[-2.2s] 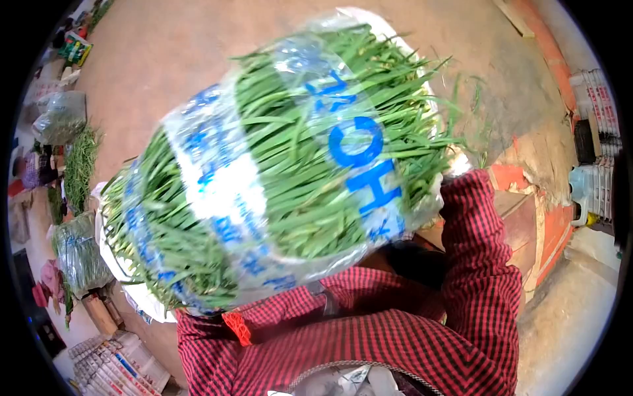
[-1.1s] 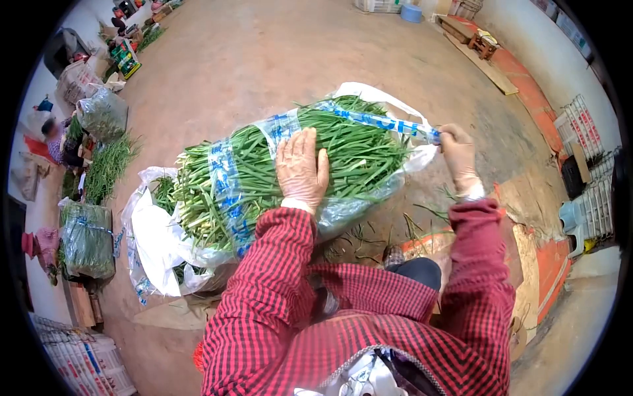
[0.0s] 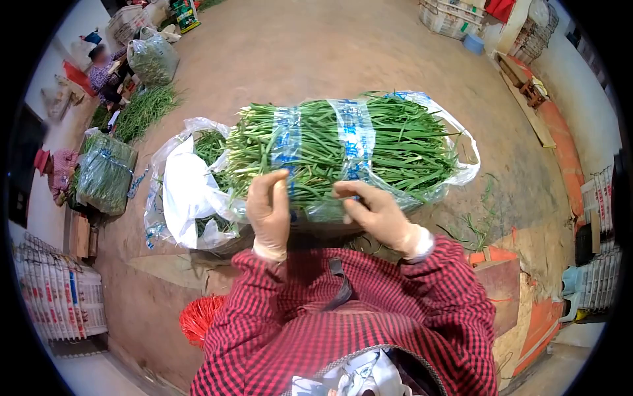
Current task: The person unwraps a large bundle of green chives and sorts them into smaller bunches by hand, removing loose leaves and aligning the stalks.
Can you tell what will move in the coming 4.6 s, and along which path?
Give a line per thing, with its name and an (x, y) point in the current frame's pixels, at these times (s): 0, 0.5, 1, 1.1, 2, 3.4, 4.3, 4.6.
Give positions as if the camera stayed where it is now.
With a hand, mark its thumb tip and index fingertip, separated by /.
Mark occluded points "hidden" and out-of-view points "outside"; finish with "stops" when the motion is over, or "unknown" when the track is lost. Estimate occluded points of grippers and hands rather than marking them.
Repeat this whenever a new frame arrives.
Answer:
blue-printed tape strip: (287, 144) (285, 162) (278, 143) (279, 142) (282, 150) (248, 112) (219, 131) (219, 131)
clear plastic wrapping bag: (351, 203) (351, 203) (351, 203) (351, 203) (351, 203) (331, 208) (347, 203) (347, 203)
left hand: (281, 183)/(284, 173) (270, 195)/(266, 184) (284, 189)/(273, 178) (284, 186)/(274, 177) (283, 202)/(288, 211) (200, 125)/(206, 112) (332, 123)/(336, 125) (338, 122)/(342, 133)
right hand: (349, 202)/(338, 186) (303, 185)/(304, 166) (277, 194)/(278, 174) (278, 191)/(279, 170) (303, 168)/(299, 184) (381, 164)/(382, 160) (372, 131)/(368, 137) (373, 131)/(368, 138)

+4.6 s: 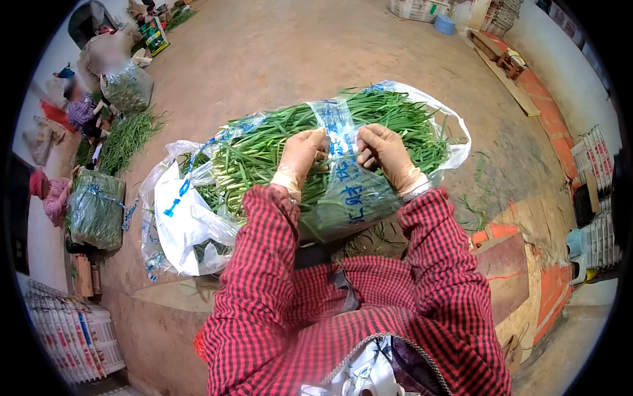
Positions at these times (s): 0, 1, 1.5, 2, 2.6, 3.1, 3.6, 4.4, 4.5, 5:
large bundle of green chives: (326, 150) (326, 150) (326, 150) (326, 150) (326, 150) (326, 150) (334, 176) (329, 160) (324, 167) (308, 163)
blue-printed tape strip: (203, 153) (203, 153) (203, 153) (203, 153) (203, 153) (203, 153) (203, 153) (227, 156) (221, 172) (183, 178)
wide blue-printed tape strip: (339, 141) (345, 149) (339, 140) (333, 137) (321, 144) (267, 77) (286, 99) stops
clear plastic wrapping bag: (344, 206) (355, 208) (367, 214) (357, 190) (346, 194) (350, 254) (347, 259) (342, 217) (332, 224) (276, 249)
left hand: (323, 127)/(328, 137) (330, 138)/(336, 144) (349, 180)/(340, 155) (344, 177)/(334, 155) (307, 213)/(323, 231) (202, 78)/(209, 89) (210, 180)/(215, 183) (214, 209)/(216, 201) (207, 209)/(212, 202) (209, 194)/(212, 190)
right hand: (359, 130)/(356, 138) (409, 192)/(404, 205) (383, 252)/(387, 251) (374, 165)/(375, 163) (372, 159)/(374, 159) (397, 275)/(401, 279) (442, 222)/(434, 225) (358, 318)/(358, 307) (370, 299)/(371, 287) (261, 202)/(268, 151)

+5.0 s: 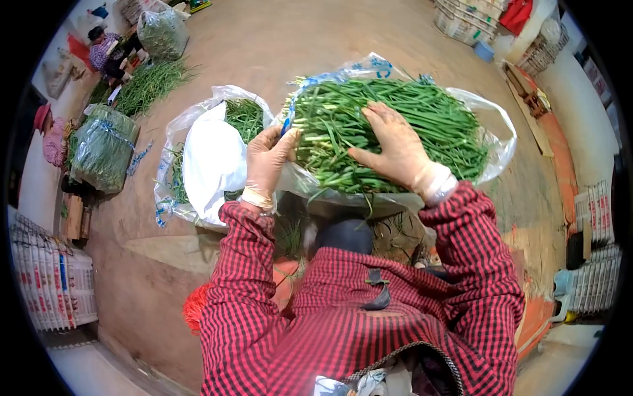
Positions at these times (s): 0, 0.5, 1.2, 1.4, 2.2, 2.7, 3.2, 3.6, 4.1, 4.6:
blue-printed tape strip: (297, 99) (273, 65) (275, 81) (348, 74) stops
clear plastic wrapping bag: (361, 201) (296, 167) (296, 167) (296, 167) (296, 167) (296, 167) (296, 167) (292, 137) (298, 124) (298, 124)
small bunch of green chives: hidden hidden hidden hidden (348, 110) (351, 112) (377, 76) (377, 91) (372, 90) (404, 76)
left hand: (296, 132)/(298, 130) (241, 76)/(255, 82) (246, 92)/(246, 87) (311, 79)/(308, 77) (294, 105)/(298, 98) (305, 109)/(312, 100) (278, 133)/(279, 105) (292, 116)/(265, 94) (328, 47)/(338, 50) (404, 82)/(364, 44)
right hand: (354, 152)/(370, 108) (302, 142)/(301, 109) (320, 118)/(333, 88) (320, 123)/(333, 91) (336, 128)/(339, 101) (329, 140)/(328, 108) (360, 84)/(366, 62) (360, 101)/(365, 70) (357, 110)/(369, 55) (378, 70)/(377, 49)

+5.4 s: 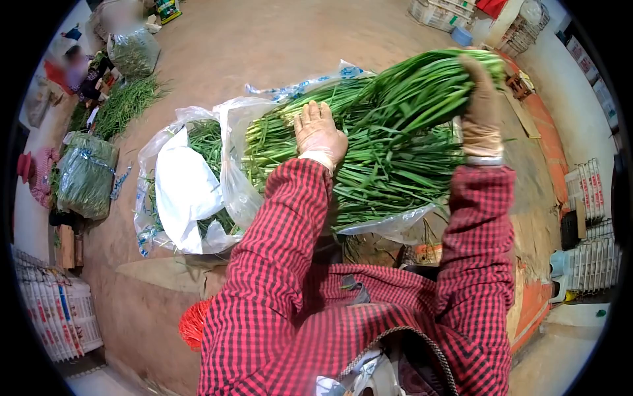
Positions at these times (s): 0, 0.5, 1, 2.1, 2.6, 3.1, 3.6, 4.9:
small bunch of green chives: (430, 87) (584, 128) (605, 201) (486, 336) (421, 310) (421, 314) (412, 286) (362, 311)
left hand: (336, 129)/(321, 103) (335, 120)/(319, 99) (361, 139)/(377, 112) (443, 346)/(452, 215) (434, 312)/(457, 279) (407, 270)/(417, 281) (394, 255)/(408, 264) (332, 364)/(347, 335)

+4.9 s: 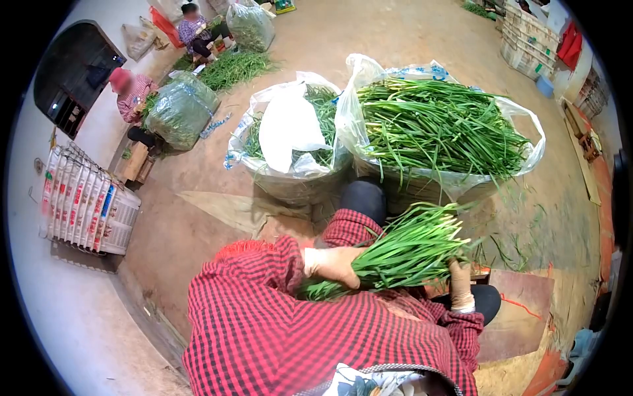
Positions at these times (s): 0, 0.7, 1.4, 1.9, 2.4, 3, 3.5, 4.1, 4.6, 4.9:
small bunch of green chives: (401, 255) (419, 235) (408, 233) (392, 244) (401, 252) (389, 256) (392, 256) (403, 257) (393, 246) (394, 264)
left hand: (356, 287)/(381, 266) (373, 279)/(391, 260) (361, 280)/(375, 265) (335, 283)/(352, 268) (344, 290)/(362, 275) (325, 288)/(347, 273) (332, 287)/(355, 269) (346, 287)/(363, 277) (343, 274)/(360, 261) (355, 270)/(381, 244)
right hand: (450, 257)/(448, 252) (529, 219)/(517, 222) (443, 243)/(450, 220) (479, 243)/(484, 225) (448, 246)/(440, 236) (441, 270)/(435, 260) (485, 242)/(488, 230) (443, 252)/(447, 246) (481, 235)/(495, 212) (414, 241)/(416, 234)

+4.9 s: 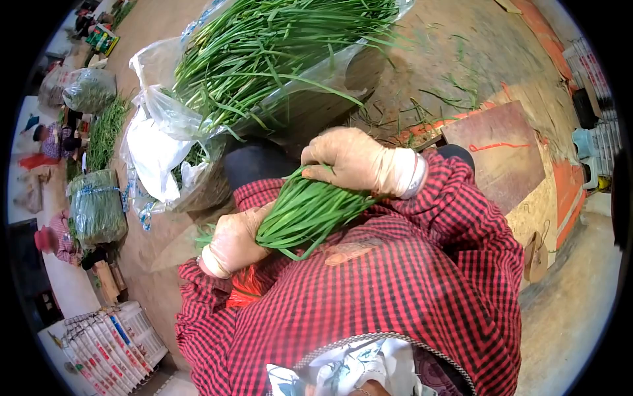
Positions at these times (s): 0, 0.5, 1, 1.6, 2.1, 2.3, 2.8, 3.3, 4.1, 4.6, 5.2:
small bunch of green chives: (307, 210) (293, 193) (294, 193) (293, 194) (301, 209) (304, 212) (310, 207) (311, 208) (311, 204) (311, 206) (315, 208)
left hand: (279, 240)/(282, 200) (253, 228)/(255, 189) (245, 228)/(256, 192) (240, 233)/(256, 199) (258, 241)/(275, 214) (262, 237)/(280, 218) (266, 235)/(279, 216) (270, 234)/(277, 217) (273, 236)/(277, 214) stops
right hand: (303, 178)/(305, 165) (410, 90)/(410, 88) (380, 136)/(378, 133) (379, 141)/(378, 138) (316, 180)/(326, 168) (337, 176)/(345, 170) (340, 120)/(351, 114) (360, 101)/(362, 103) (338, 169)/(341, 166) (427, 95)/(430, 97) (360, 152)/(357, 149)

